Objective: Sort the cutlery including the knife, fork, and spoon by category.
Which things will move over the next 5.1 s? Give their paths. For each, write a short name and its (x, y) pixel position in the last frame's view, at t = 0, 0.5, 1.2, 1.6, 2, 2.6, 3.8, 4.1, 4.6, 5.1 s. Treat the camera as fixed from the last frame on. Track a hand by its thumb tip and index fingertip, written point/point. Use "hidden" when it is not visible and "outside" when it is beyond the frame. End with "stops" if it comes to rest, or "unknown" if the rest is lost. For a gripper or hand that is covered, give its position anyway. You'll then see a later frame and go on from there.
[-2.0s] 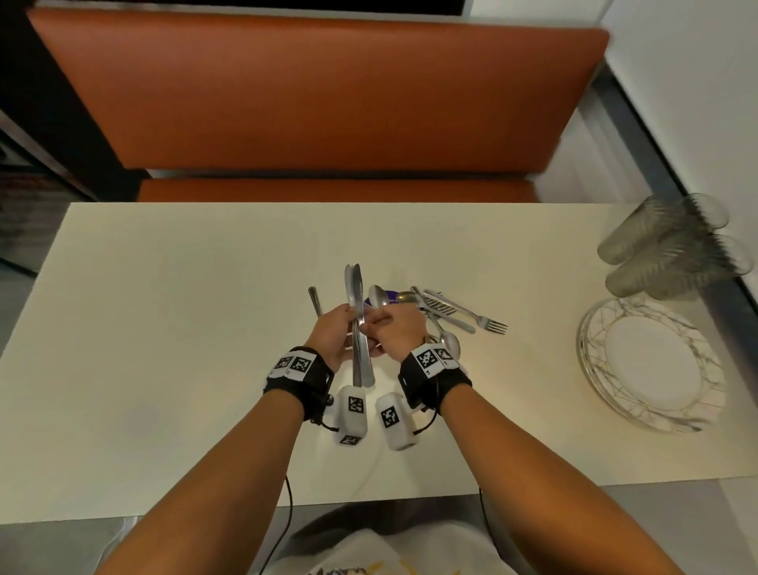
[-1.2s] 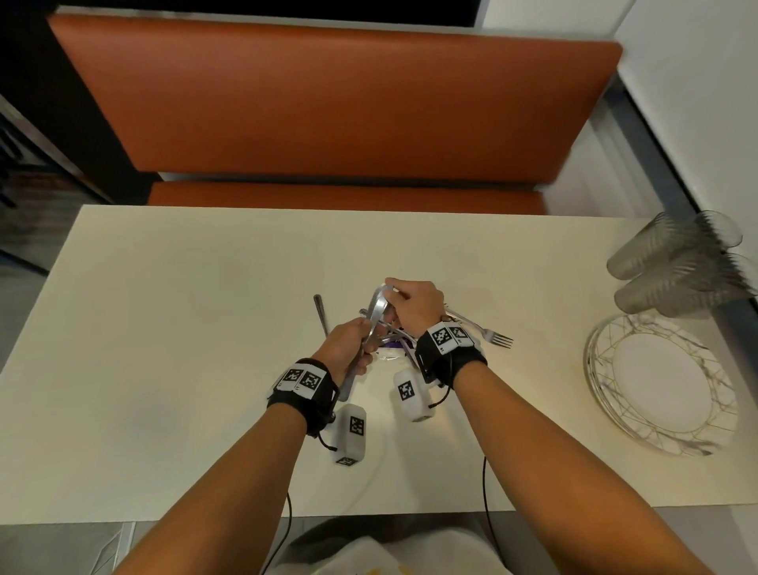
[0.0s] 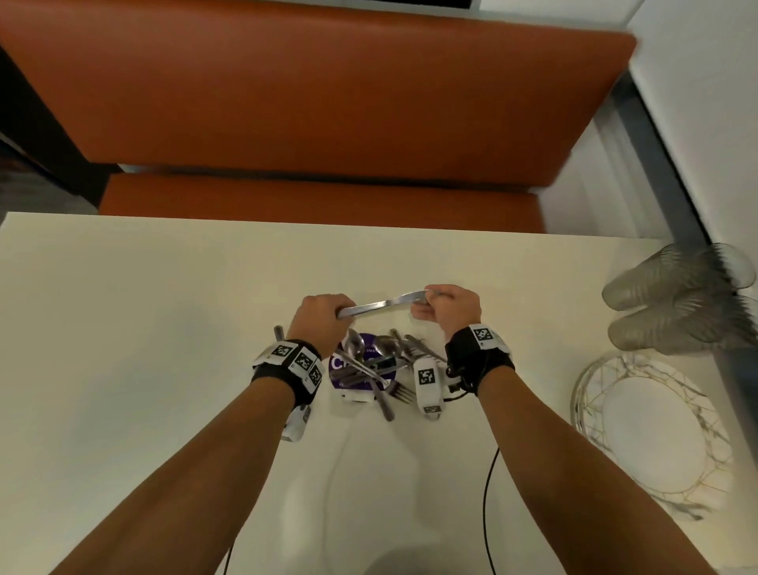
bunch of silver table knives: (379, 305) (380, 331) (373, 331) (372, 331) (368, 333) (358, 349) stops
silver spoon: (280, 334) (280, 334) (280, 334) (280, 334) (284, 348) (291, 371) (248, 354) (299, 343) (356, 367) (372, 347)
silver spoon: (373, 377) (373, 377) (373, 377) (373, 377) (373, 377) (319, 395) (250, 417) (276, 463) hidden hidden
left hand: (347, 314)/(355, 318) (348, 341)/(357, 334) (336, 331)/(342, 332) (335, 328)/(338, 327) (329, 328)/(330, 317) (282, 365)/(293, 362) (230, 376)/(249, 372) (276, 364)/(295, 365) (342, 379)/(361, 378) (366, 358)/(377, 372)
right hand: (430, 300)/(424, 295) (428, 328)/(425, 326) (409, 338)/(412, 333) (411, 344)/(412, 337) (414, 338)/(412, 325) (346, 368)/(338, 367) (302, 409)/(315, 400) (338, 381)/(329, 380) (377, 349)/(376, 333) (398, 328)/(400, 324)

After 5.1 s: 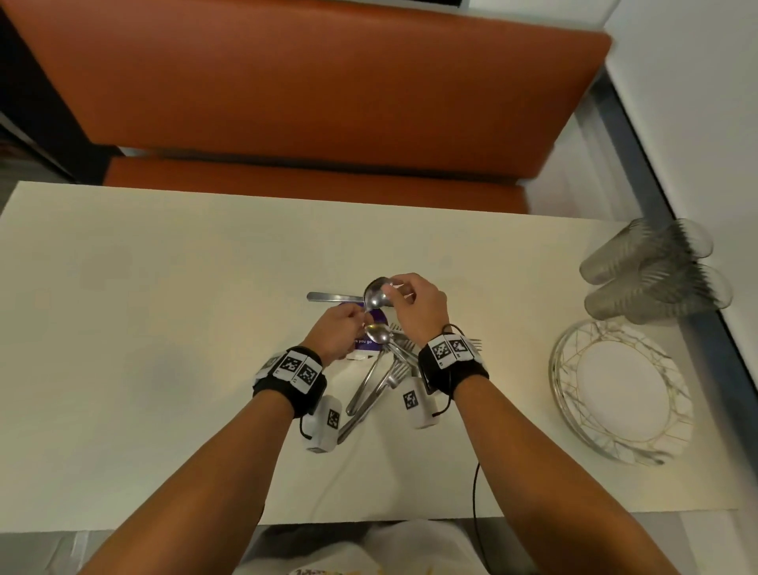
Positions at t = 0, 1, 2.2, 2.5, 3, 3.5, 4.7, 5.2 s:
silver spoon: (366, 309) (334, 310) (362, 321) (365, 329) (367, 343) (379, 298) (375, 318) (367, 322)
silver spoon: (396, 345) (408, 331) hidden hidden hidden hidden hidden hidden
silver spoon: (390, 372) (390, 372) (390, 372) (390, 372) (397, 383) (415, 354) hidden hidden
left hand: (360, 314)/(371, 326) (327, 318)/(339, 328) (351, 326)/(371, 334) (354, 339)/(366, 350) (360, 352)/(368, 363) (368, 300)/(377, 313) (362, 326)/(368, 318) (348, 326)/(350, 320)
right hand: (390, 286)/(392, 284) (391, 335)/(397, 323) (382, 286)/(382, 288) (406, 330)/(404, 331) (405, 418)/(415, 393) (447, 346)/(441, 355) (401, 308)/(403, 316) (388, 316)/(397, 319)

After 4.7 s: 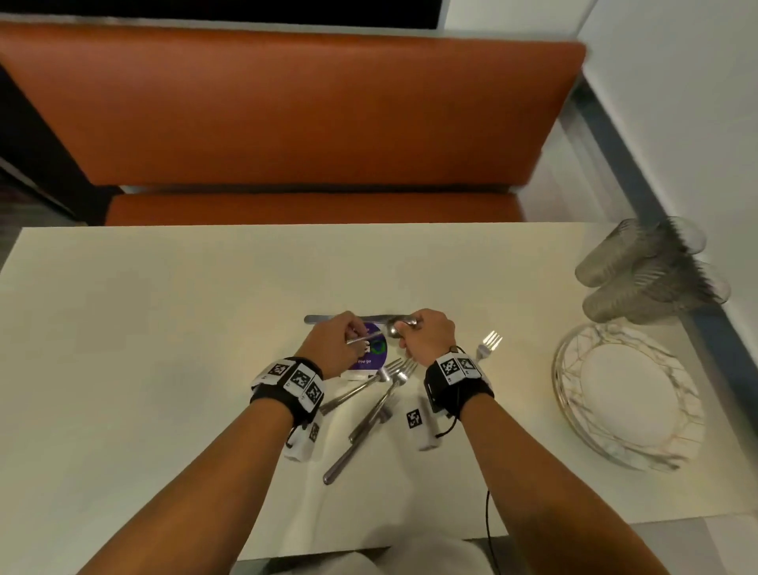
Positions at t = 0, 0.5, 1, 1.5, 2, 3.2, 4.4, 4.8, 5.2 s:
silver fork: (360, 388) (360, 388) (360, 388) (371, 380) (362, 360) (373, 360) (381, 356) (363, 350) (363, 333)
silver fork: (384, 400) (384, 400) (384, 400) (384, 400) (384, 400) (397, 387) hidden hidden hidden
silver fork: (356, 446) (356, 446) (356, 446) (356, 446) (356, 446) (356, 446) (356, 446) (356, 446) (383, 405)
left hand: (360, 346)/(364, 337) (346, 346)/(348, 339) (351, 355)/(345, 339) (363, 390)/(364, 383) (361, 366)/(370, 372) (376, 367)/(388, 374) (375, 362)/(387, 377) (352, 361)/(364, 368) (352, 342)/(367, 355)
right hand: (398, 324)/(400, 333) (386, 333)/(395, 335) (406, 331)/(413, 329) (395, 371)/(399, 357) (395, 339)/(398, 338) (431, 359)/(429, 360) (420, 321)/(420, 323) (403, 372)/(420, 355) (411, 366)/(418, 361)

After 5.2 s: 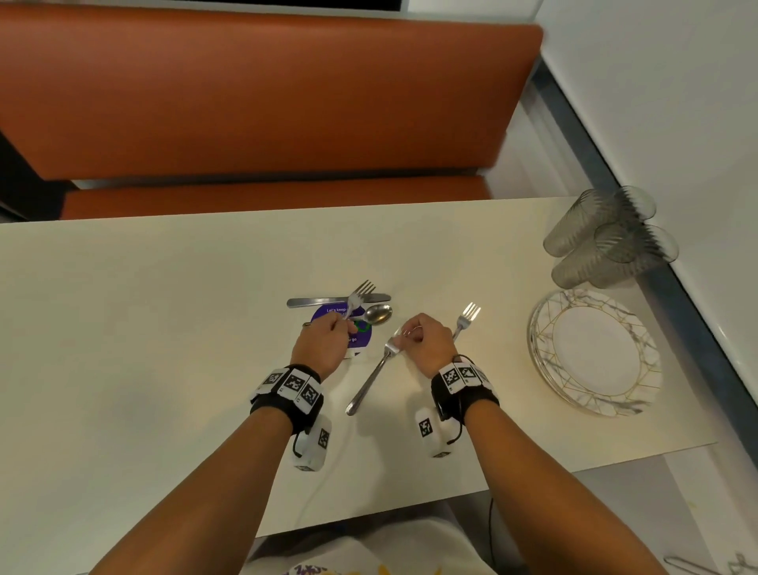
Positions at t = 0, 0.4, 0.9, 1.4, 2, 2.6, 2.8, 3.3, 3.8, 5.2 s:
silver fork: (348, 311) (366, 315) (373, 334) (373, 324) (380, 326) (392, 324) (393, 324) (392, 324) (388, 319) (399, 323)
silver fork: (374, 373) (385, 346) hidden hidden hidden hidden hidden hidden hidden hidden
silver fork: (461, 325) (461, 325) (461, 325) (461, 325) (461, 325) (461, 325) (461, 325) (461, 325) (453, 340) hidden
left hand: (338, 320)/(353, 331) (362, 331)/(371, 343) (361, 337)/(374, 348) (361, 331)/(376, 343) (371, 337)/(380, 355) (381, 332)/(392, 345) (385, 332)/(396, 344) (382, 335)/(387, 348) (374, 333)/(383, 347) (387, 326)/(396, 345)
right hand: (397, 340)/(403, 335) (398, 314)/(403, 308) (385, 299)/(391, 298) (386, 300)/(405, 288) (393, 299)/(401, 299) (408, 298)/(419, 289) (409, 295)/(423, 287) (405, 297)/(412, 292) (466, 317)/(480, 297) (412, 300)/(417, 286)

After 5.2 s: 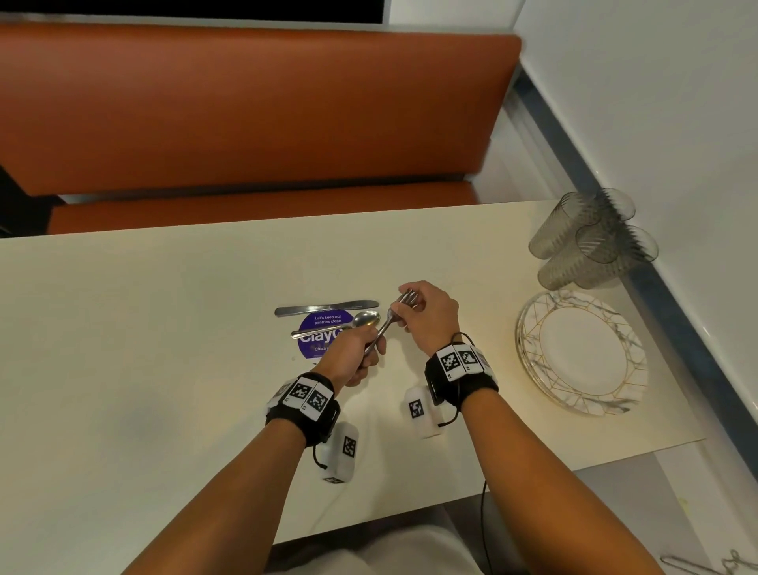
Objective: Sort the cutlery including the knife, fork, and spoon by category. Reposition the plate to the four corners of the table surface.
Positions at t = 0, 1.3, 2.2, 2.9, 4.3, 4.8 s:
silver fork: (384, 328) (339, 348) (342, 348) (368, 345) stops
white marbled plate with gold lines: (582, 350) (582, 350) (582, 350) (582, 350) (455, 323) (382, 311)
stack of white marbled plates: (579, 352) (579, 352) (579, 352) (579, 352) (457, 326) (384, 314)
left hand: (373, 332)/(382, 350) (308, 360)/(316, 349) (318, 354)/(321, 341) (530, 321)/(533, 319) (412, 289)/(416, 297) (312, 281)/(335, 288)
right hand: (397, 305)/(402, 291) (368, 354)/(367, 346) (388, 356)/(386, 334) (600, 334)/(591, 329) (499, 315)/(521, 302) (428, 298)/(450, 276)

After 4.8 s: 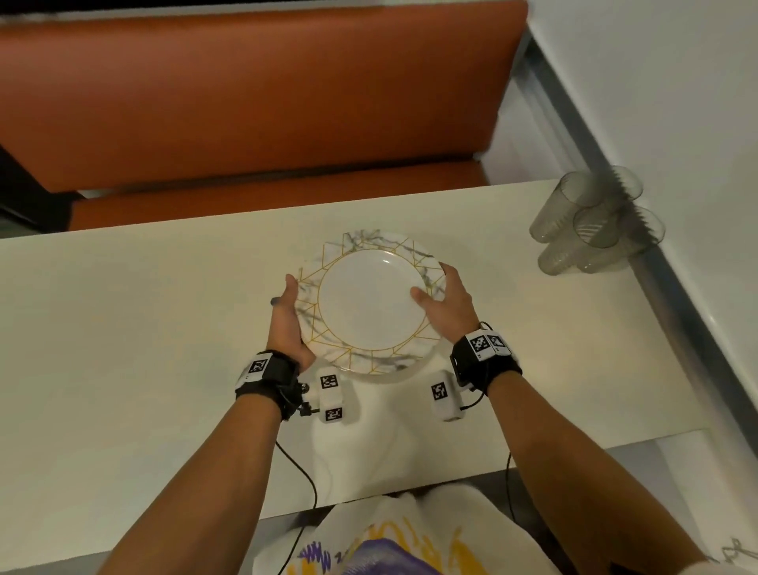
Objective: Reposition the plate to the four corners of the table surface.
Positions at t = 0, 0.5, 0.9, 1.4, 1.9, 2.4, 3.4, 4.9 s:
white marbled plate with gold lines: (371, 301) (415, 248) (438, 227) (426, 238) (416, 241) (421, 237) stops
white marbled plate with gold lines: hidden (362, 293) (335, 297) (307, 286) (286, 282) (317, 293) (468, 383) (468, 422)
stack of white marbled plates: (371, 305) (360, 298) (330, 305) (300, 294) (279, 289) (312, 299) (301, 405) (248, 419)
left hand: (297, 274)/(324, 279) (298, 274)/(315, 288) (265, 291)/(278, 306) (234, 290)/(251, 308) (206, 292)/(230, 308) (244, 293)/(259, 310) (233, 402)/(243, 412) (156, 424)/(195, 426)
right hand: (414, 288)/(439, 265) (455, 221)/(463, 206) (485, 234)/(487, 226) (470, 243)/(478, 249) (458, 256)/(472, 246) (400, 253)/(406, 242) (523, 398)/(538, 390) (320, 386)/(332, 369)

